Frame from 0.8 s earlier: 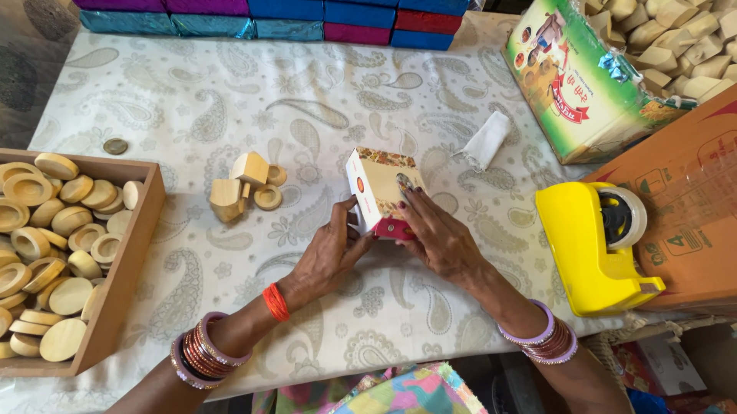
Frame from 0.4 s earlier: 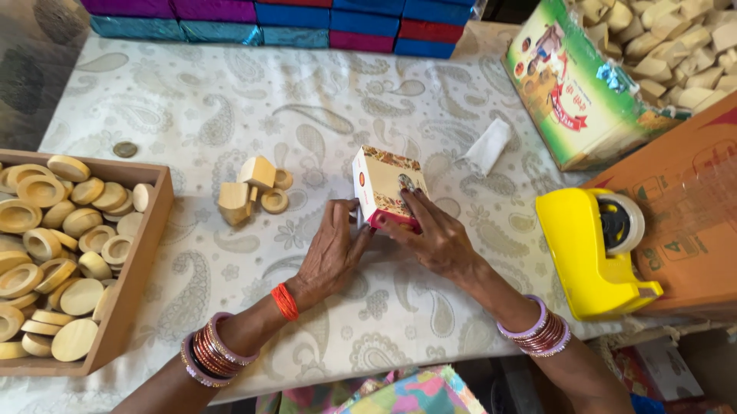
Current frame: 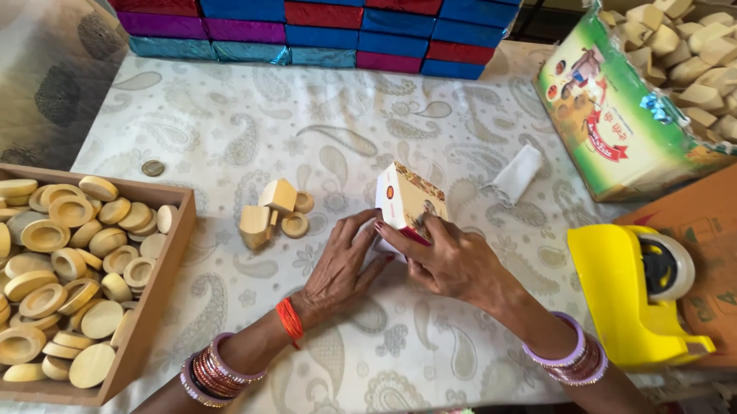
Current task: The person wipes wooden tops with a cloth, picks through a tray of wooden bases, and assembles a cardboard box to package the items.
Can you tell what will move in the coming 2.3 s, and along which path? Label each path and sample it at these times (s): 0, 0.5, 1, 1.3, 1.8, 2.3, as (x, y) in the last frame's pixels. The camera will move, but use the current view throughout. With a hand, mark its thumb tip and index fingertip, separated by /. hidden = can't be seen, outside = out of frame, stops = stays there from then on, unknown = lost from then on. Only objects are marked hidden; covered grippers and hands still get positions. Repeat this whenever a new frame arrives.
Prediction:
printed cardboard box lid: (411, 204) (415, 191) (521, 151) (556, 200) stops
white cardboard box base: (386, 239) (390, 229) (395, 213) (387, 225) (377, 238) (420, 243)
left hand: (385, 259)/(381, 216) (387, 273)/(382, 248) (377, 269)/(374, 254) (371, 274)/(372, 250) (353, 253)/(346, 219) (379, 274)/(378, 220)
right hand: (414, 258)/(385, 227) (429, 239)/(429, 222) (562, 171)/(585, 137) (584, 162)/(583, 156) (477, 226)/(475, 190) (450, 222)/(446, 189)

